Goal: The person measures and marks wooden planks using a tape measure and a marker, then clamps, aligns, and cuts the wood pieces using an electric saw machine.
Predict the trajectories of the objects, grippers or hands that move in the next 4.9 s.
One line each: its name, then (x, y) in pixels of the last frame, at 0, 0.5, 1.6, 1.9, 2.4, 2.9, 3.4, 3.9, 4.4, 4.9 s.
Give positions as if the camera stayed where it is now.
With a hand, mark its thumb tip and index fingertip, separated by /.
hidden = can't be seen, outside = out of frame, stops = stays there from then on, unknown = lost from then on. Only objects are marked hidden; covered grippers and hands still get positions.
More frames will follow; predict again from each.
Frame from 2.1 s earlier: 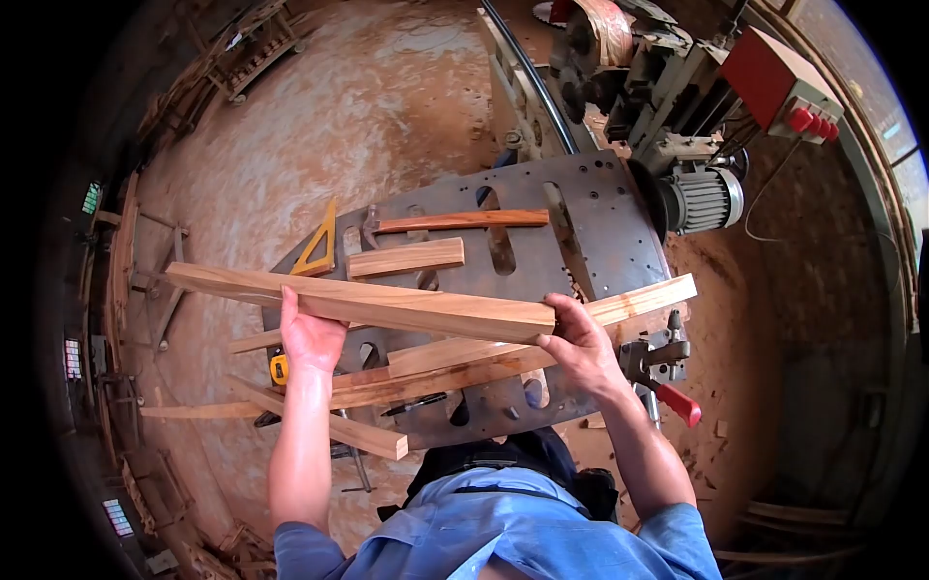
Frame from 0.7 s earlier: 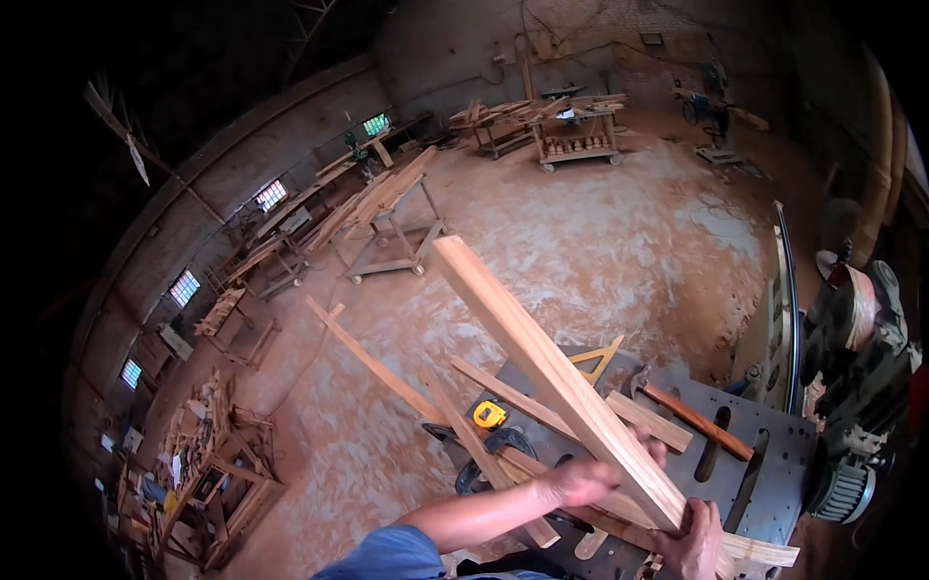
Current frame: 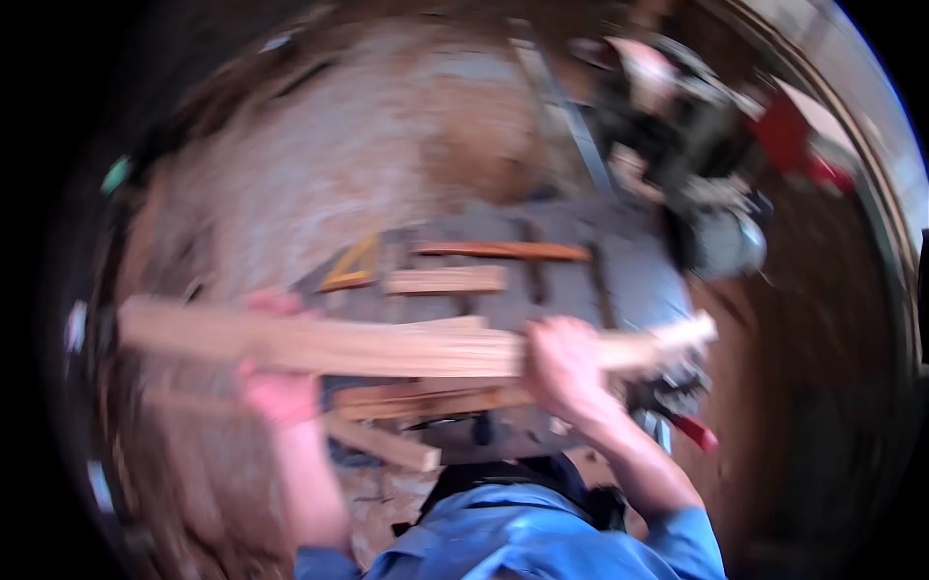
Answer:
long curved wooden plank: (327, 345) (417, 322) (599, 318) (587, 322) (568, 330) (563, 329) (608, 324) (622, 323) (622, 321) (616, 315)
wooden plank with white streak: (610, 352) (610, 352) (590, 359) (579, 354) (560, 358) (557, 357) (593, 347) (613, 349) (614, 344) (615, 340)
left hand: (257, 364)/(261, 291) (255, 388)/(278, 268) (502, 365)/(494, 323) (516, 355)/(506, 317) (532, 350)/(521, 331) (523, 353)/(515, 333) (528, 351)/(521, 323) (581, 395)/(590, 332) (579, 393)/(594, 340) (578, 387)/(592, 334)
right hand: (536, 353)/(536, 347) (495, 368)/(516, 312) (560, 387)/(577, 377) (562, 385)/(576, 371) (567, 386)/(573, 364) (567, 384)/(573, 363) (578, 416)/(584, 387) (720, 326)/(721, 321) (712, 331)/(713, 323) (715, 382)/(706, 387)

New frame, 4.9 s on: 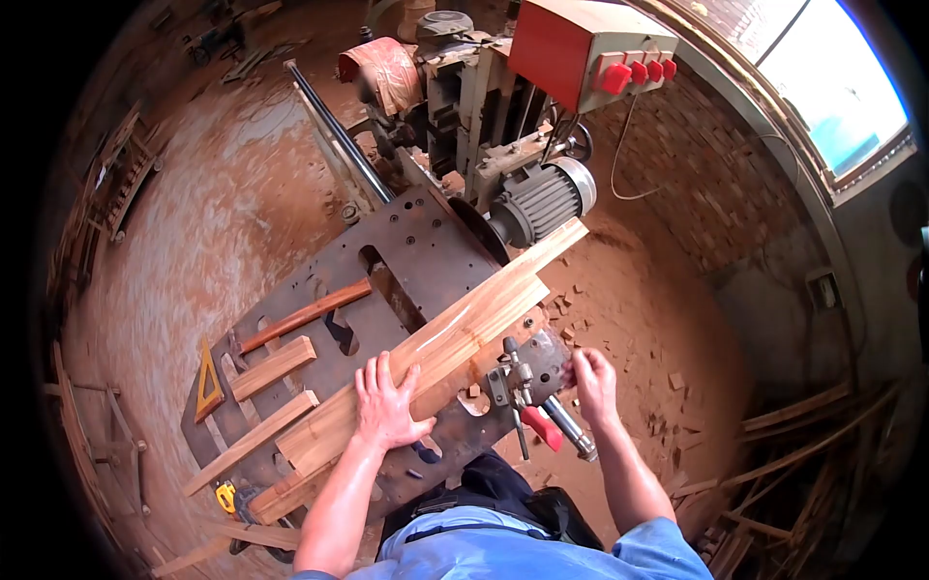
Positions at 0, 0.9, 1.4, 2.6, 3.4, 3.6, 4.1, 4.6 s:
long curved wooden plank: (436, 335) (427, 344) (411, 361) (395, 364) (348, 387) (348, 387) (348, 387) (376, 369)
wooden plank with white streak: (433, 367) (433, 371) (429, 381) (416, 378) (417, 388) (379, 383) (233, 424) (239, 422)
slotted metal sliding saw table: (374, 345) (369, 333) (369, 328) (372, 352) (375, 377) stops
left hand: (428, 422)/(414, 368) (428, 420)/(414, 368) (429, 419)/(414, 367) (430, 422)/(413, 367) (429, 383)/(409, 349) (388, 381)/(379, 349) (226, 441)/(220, 416) (337, 410)/(335, 378)
right hand: (575, 352)/(567, 361) (516, 397)/(502, 400) (514, 393)/(502, 395) (524, 409)/(518, 416) (558, 255)/(555, 248) (575, 240)/(569, 226) (470, 437)/(462, 387) (376, 480)/(370, 463)

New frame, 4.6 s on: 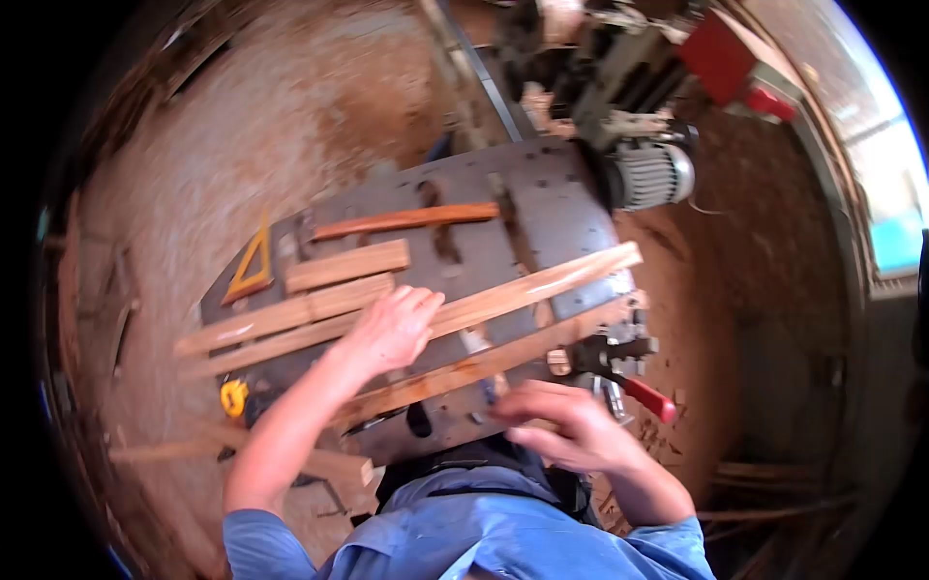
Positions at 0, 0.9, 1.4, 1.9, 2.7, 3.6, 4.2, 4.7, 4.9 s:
long curved wooden plank: (501, 300) (462, 279) (465, 317) (492, 331) (526, 318) (542, 323) (531, 326) (517, 334) (520, 329)
slotted metal sliding saw table: (443, 290) (443, 290) (443, 290) (443, 290) (443, 290) (444, 271) (451, 263) stops
left hand: (426, 332)/(437, 296) (452, 343)/(430, 314) (459, 332)/(454, 309) (503, 336)/(483, 324) (491, 338)/(483, 329) (478, 373)/(488, 314) stops
right hand: (514, 435)/(503, 412) (499, 294)/(512, 247) (528, 315)/(525, 278) (522, 335)/(519, 306) (522, 332)/(532, 307) (520, 316)/(534, 313) (515, 311)/(529, 308) stops

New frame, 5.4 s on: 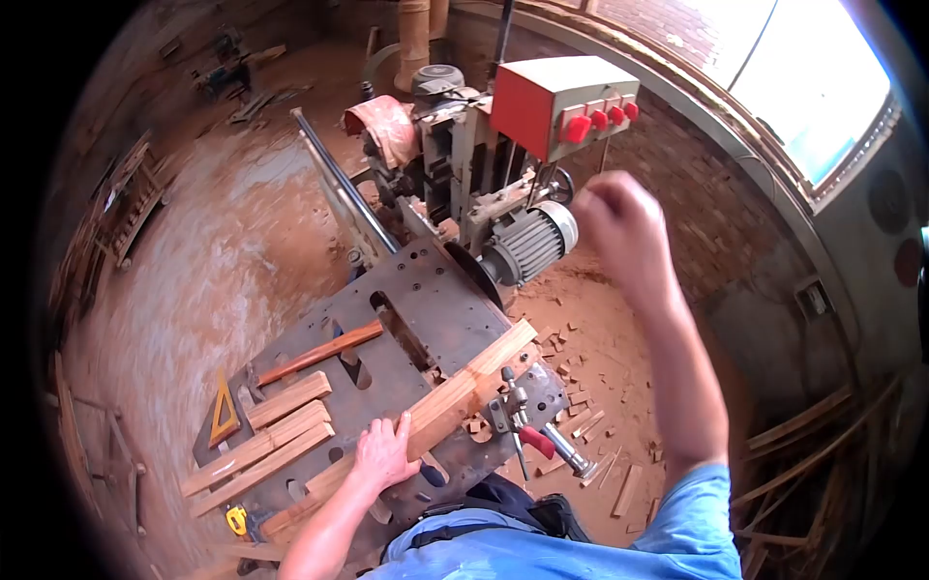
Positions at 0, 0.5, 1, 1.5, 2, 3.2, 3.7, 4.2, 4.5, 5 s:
long curved wooden plank: (428, 407) (426, 415) (426, 413) (423, 408) (419, 422) (424, 418) (420, 407) (414, 405) (414, 401) (405, 394)
slotted metal sliding saw table: (380, 380) (380, 380) (380, 380) (380, 380) (380, 380) (380, 380) (377, 381) (362, 387) (363, 384) (352, 382)
left hand: (419, 464)/(403, 414) (415, 461)/(403, 415) (417, 444)/(394, 409) (414, 424)/(398, 409) (421, 431)/(406, 420) (413, 452)/(396, 410) (411, 447)/(395, 410) (414, 444)/(396, 407) (421, 437)/(399, 407) (421, 433)/(394, 400)
right hand: (584, 202)/(584, 194) (561, 129)/(572, 142) (574, 137)/(586, 132) (586, 378)/(581, 378) (507, 489)/(506, 484) (415, 441)/(419, 400) (412, 439)/(418, 399) (414, 432)/(419, 394) (430, 454)/(430, 426) (538, 495)/(534, 483)

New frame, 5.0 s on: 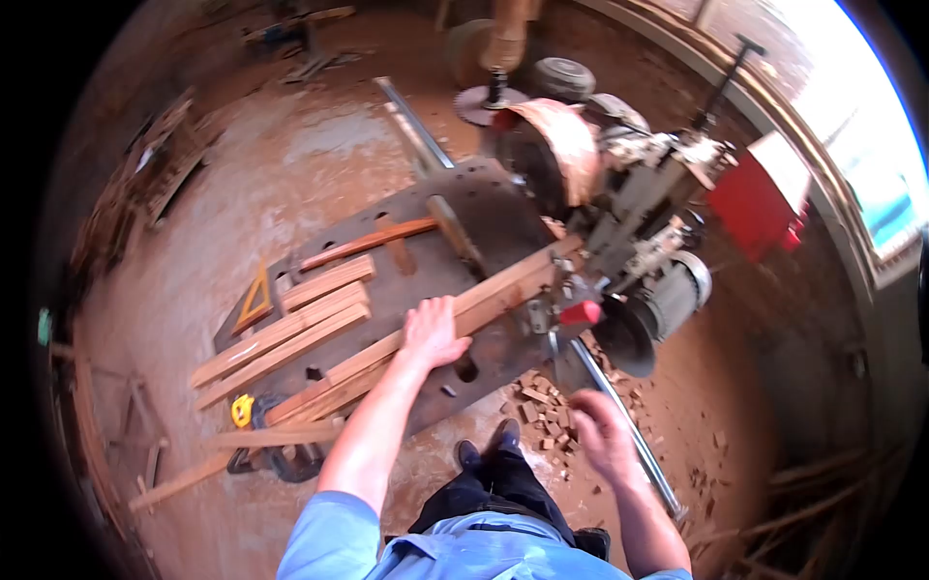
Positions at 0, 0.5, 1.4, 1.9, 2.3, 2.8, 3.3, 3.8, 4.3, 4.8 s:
long curved wooden plank: (457, 307) (452, 310) (457, 314) (457, 314) (468, 298) (470, 284) (474, 279) (475, 282) (457, 293) (458, 296)
narrow wooden stick: (287, 434) (287, 434) (250, 419) (273, 331) (281, 293) stops
toggle clamp with red handle: (557, 304) (557, 304) (547, 294) (560, 293) (542, 294) stops
slotted metal sliding saw table: (406, 293) (394, 311) (432, 258) stops
left hand: (464, 341)/(445, 301) (469, 341)/(448, 297) (210, 424)/(212, 412) (235, 355)/(237, 339) (431, 339)/(425, 287) (465, 326)/(446, 277) (463, 326)/(444, 280) (466, 326)/(446, 279) (464, 315)/(447, 271) (465, 313)/(445, 271)
right hand: (576, 416)/(574, 400) (556, 325)/(551, 296) (556, 309)/(555, 300) (549, 311)/(551, 298) (550, 319)/(559, 294) (807, 238)/(809, 234) (791, 216)/(782, 223) (795, 210)/(782, 217) (814, 210)/(808, 217) (529, 267)/(550, 249)

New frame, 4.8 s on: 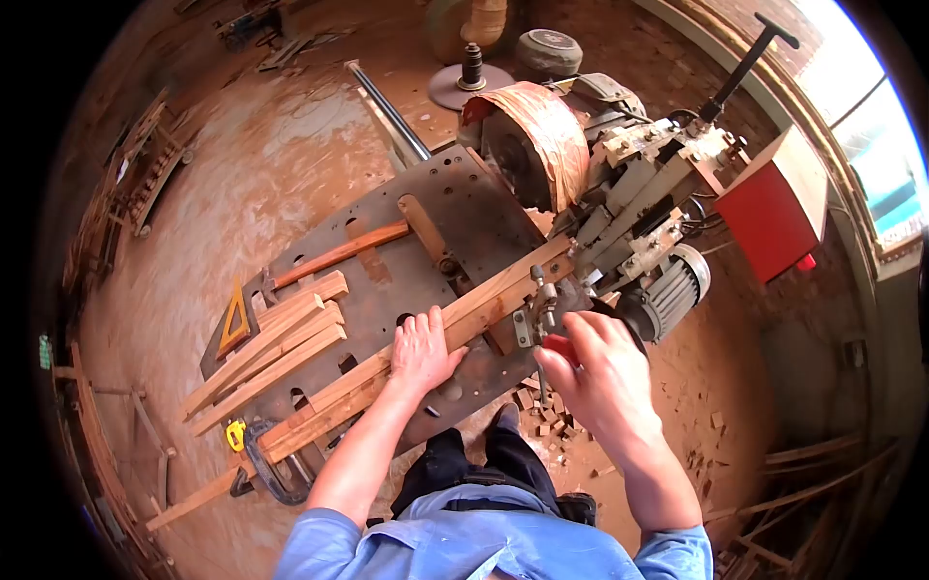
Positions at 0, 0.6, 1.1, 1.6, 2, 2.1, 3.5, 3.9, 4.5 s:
long curved wooden plank: (447, 319) (453, 316) (446, 315) (433, 302) (429, 296) (425, 295) (402, 265) (383, 255) (359, 238)
toggle clamp with red handle: (541, 310) (533, 315) (532, 304) (522, 296) (512, 289) (508, 287) (458, 244) (436, 233) (398, 209)
slotted metal sliding saw table: (395, 297) (398, 294) (397, 291) (390, 286) (386, 283) (382, 282) (352, 269) (348, 257) (322, 234)
left hand: (460, 351)/(431, 307) (457, 353)/(428, 306) (447, 361)/(414, 318) (437, 348)/(405, 309) (433, 339)/(401, 305) (430, 338)/(399, 303) (406, 301)/(373, 276) (389, 290)/(357, 266) (359, 266)/(332, 243)
right hand: (546, 351)/(568, 320) (538, 368)/(548, 372) (537, 365)/(540, 366) (527, 350)/(528, 352) (518, 340)/(522, 341) (515, 337)/(520, 336) (472, 283)/(481, 288) (444, 271)/(454, 273) (404, 241)/(416, 247)

